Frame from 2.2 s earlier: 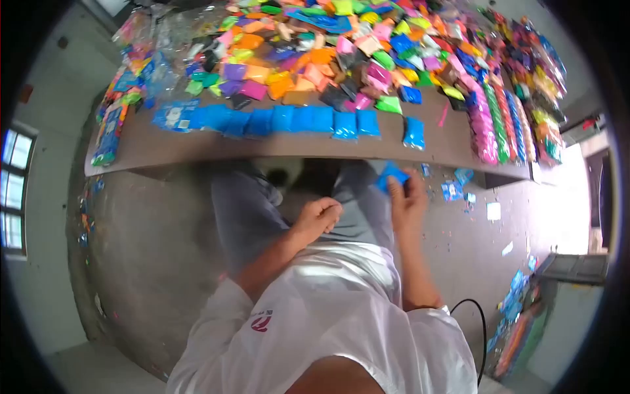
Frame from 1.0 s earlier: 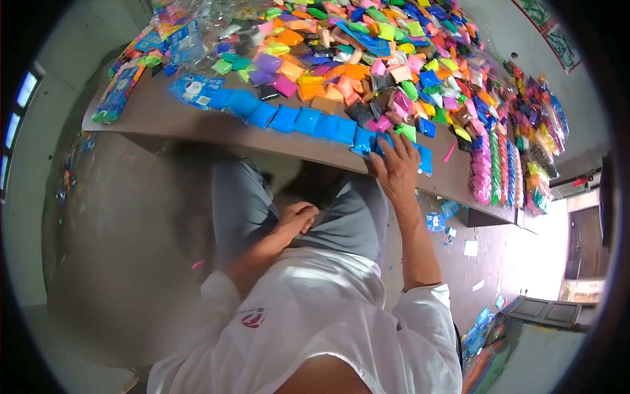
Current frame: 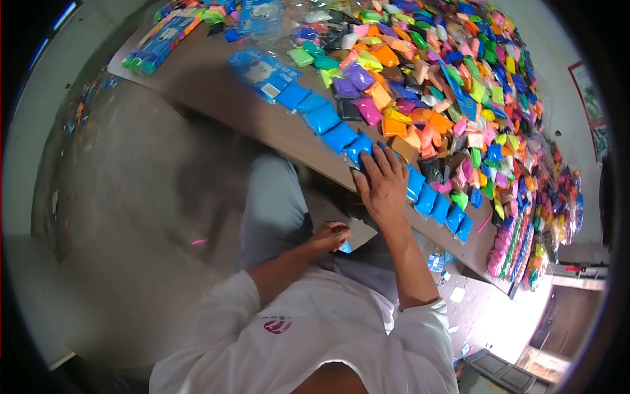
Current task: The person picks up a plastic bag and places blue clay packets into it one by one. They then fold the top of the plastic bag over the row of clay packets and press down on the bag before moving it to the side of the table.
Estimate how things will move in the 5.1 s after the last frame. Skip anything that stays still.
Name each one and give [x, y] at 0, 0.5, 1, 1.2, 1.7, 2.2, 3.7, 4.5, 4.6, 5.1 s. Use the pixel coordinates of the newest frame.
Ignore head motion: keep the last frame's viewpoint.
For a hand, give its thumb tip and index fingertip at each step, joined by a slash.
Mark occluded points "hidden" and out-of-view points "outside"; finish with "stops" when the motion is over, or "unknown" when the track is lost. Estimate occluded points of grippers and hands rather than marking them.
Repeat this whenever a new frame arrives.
clear plastic bag: hidden hidden hidden outside [297, 7] [301, 20] [388, 269] [424, 272] [429, 275] [432, 287]
left hand: [352, 232]/[350, 234] [349, 227]/[347, 235] [346, 224]/[344, 233] [345, 224]/[345, 233] [336, 217]/[334, 228] [333, 211]/[334, 221] [353, 254]/[354, 263] [366, 263]/[352, 275] [370, 263]/[354, 275] [368, 267]/[359, 264]
right hand: [357, 174]/[366, 154] [316, 138]/[320, 115] [299, 124]/[304, 109] [300, 107]/[305, 93] [300, 33]/[310, 28] [333, 37]/[333, 29] [361, 304]/[369, 291] [450, 251]/[452, 239] [456, 251]/[459, 240] [458, 269]/[461, 263]

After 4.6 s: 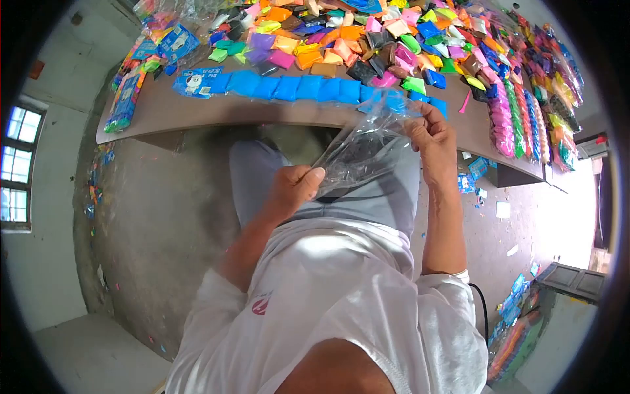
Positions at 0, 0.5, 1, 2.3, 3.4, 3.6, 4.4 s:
clear plastic bag: [367, 148] [373, 157] [380, 161] [353, 153] [355, 147] [345, 137] [359, 156]
left hand: [319, 172]/[314, 192] [311, 173]/[307, 176] [285, 157]/[289, 158] [329, 183]/[333, 187] [269, 137]/[287, 148] [277, 144]/[296, 154] [283, 141]/[284, 152]
right hand: [408, 121]/[408, 110] [424, 139]/[426, 132] [443, 175]/[456, 177] [428, 148]/[451, 129] [454, 138]/[457, 145] [444, 141]/[447, 150] [460, 152]/[461, 143]

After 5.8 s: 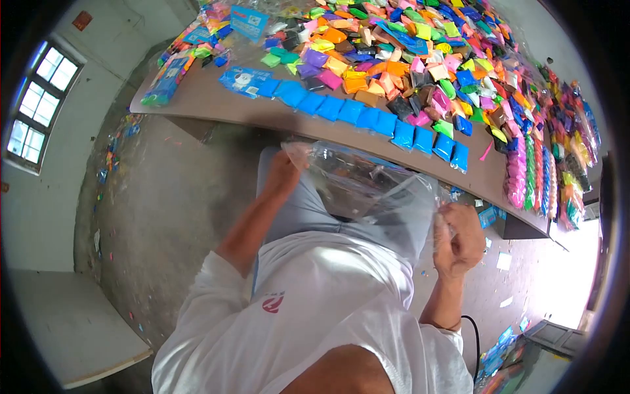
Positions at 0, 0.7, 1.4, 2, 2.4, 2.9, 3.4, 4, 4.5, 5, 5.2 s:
clear plastic bag: [366, 184] [369, 172] [358, 182] [347, 194] [349, 197] [352, 205] [357, 210] [358, 210] [360, 206] [373, 204] [372, 206]
left hand: [305, 151]/[307, 151] [308, 155]/[303, 166] [313, 164]/[311, 161] [328, 179]/[327, 177] [320, 176]/[318, 182] [320, 172]/[319, 188] [326, 178]/[324, 194] [329, 180]/[328, 199] [334, 180]/[330, 198] [343, 185]/[330, 197] [334, 192]/[324, 208]
right hand: [436, 215]/[442, 214] [437, 182]/[440, 182] [446, 185]/[473, 162] [341, 170]/[337, 164] [341, 159]/[344, 147] [344, 190]/[335, 154] [343, 182]/[339, 164] [355, 187]/[346, 170] [359, 179]/[359, 172] [377, 121]/[378, 115] [373, 83]/[377, 68]

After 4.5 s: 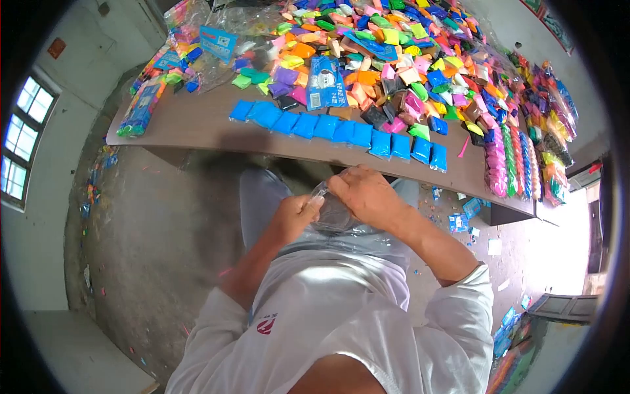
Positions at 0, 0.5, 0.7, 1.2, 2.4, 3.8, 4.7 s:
clear plastic bag: [346, 222] [359, 216] [357, 218] [339, 204] [367, 214] [364, 174] [367, 157]
left hand: [318, 199]/[315, 216] [327, 202]/[315, 215] [319, 210]/[310, 227] [295, 203]/[298, 221] [308, 203]/[308, 220] [311, 159]/[310, 162] [319, 140]/[316, 140]
right hand: [342, 196]/[342, 189] [354, 137]/[355, 130] [346, 96]/[349, 81] [329, 104]/[328, 88] [418, 225]/[421, 215] [425, 167]/[435, 144] [421, 174]/[425, 166]

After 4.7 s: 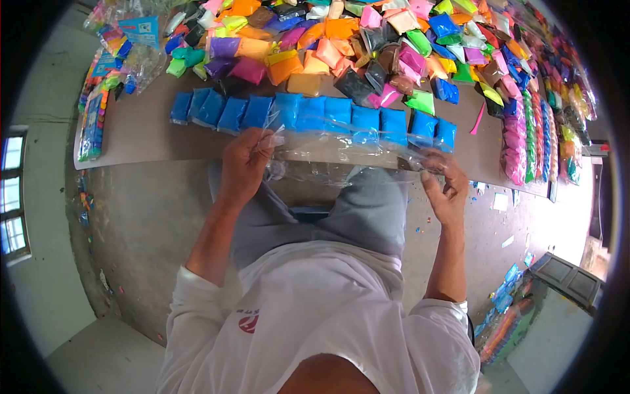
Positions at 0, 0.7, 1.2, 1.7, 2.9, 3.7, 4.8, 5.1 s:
clear plastic bag: [345, 156] [347, 137] [358, 144] [358, 144] [351, 145] [354, 135] [355, 146] [351, 144]
blue clay packet: [422, 128] [422, 128] [422, 128] [422, 128] [425, 183] [329, 154] [314, 151] [312, 153]
blue clay packet: [445, 135] [445, 135] [445, 135] [441, 128] [440, 202] [332, 158] [317, 150] [315, 154]
left hand: [274, 140]/[272, 138] [276, 111]/[277, 109] [275, 120]/[276, 119] [276, 123]/[279, 130] [291, 124]/[296, 123] [312, 119]/[314, 120] [289, 121]/[300, 126] [286, 123]/[298, 128]
right hand: [422, 174]/[428, 160] [418, 147]/[421, 139] [454, 145]/[463, 119] [429, 139]/[436, 116] [447, 178]/[441, 183] [334, 144]/[338, 146] [324, 173]/[336, 164] [311, 171]/[319, 138]

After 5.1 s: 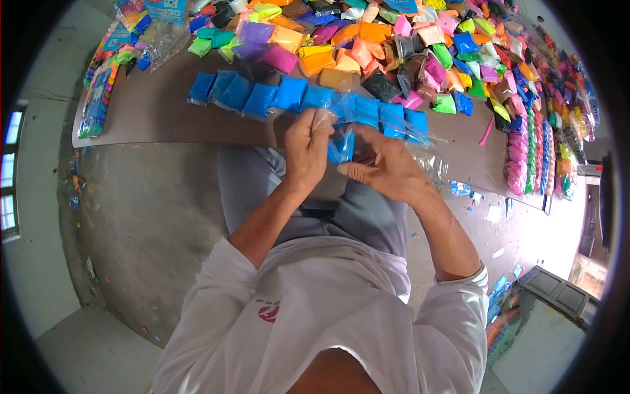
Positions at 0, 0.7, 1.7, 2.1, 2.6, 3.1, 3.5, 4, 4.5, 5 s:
clear plastic bag: [384, 141] [391, 154] [384, 165] [382, 164] [372, 159] [375, 165] [375, 159] [364, 145] [367, 140] [376, 141]
blue clay packet: [341, 147] [322, 140] [324, 153] [324, 156] [324, 155] [325, 155] [324, 153] stops
blue clay packet: [345, 148] [326, 144] [327, 157] [327, 158] [327, 157] [328, 157] [327, 156] stops
pair of blue clay packets: [405, 123] [405, 123] [409, 127] [391, 122] [394, 129] [433, 127] [460, 278] [366, 163] [368, 149] [345, 162]
left hand: [324, 113]/[331, 120] [333, 127]/[326, 119] [322, 136]/[320, 130] [320, 136]/[319, 133] [319, 136]/[320, 132] [319, 135]/[319, 131] [320, 134]/[318, 130] [319, 129]/[317, 127] stops
right hand: [344, 163]/[353, 132] [321, 169]/[333, 142] [423, 146]/[424, 122] [397, 140]/[392, 109] [395, 145]/[391, 110] [432, 137]/[433, 107] [459, 287]/[451, 251] [355, 173]/[365, 135] [360, 153]/[367, 128] [350, 183]/[351, 140]

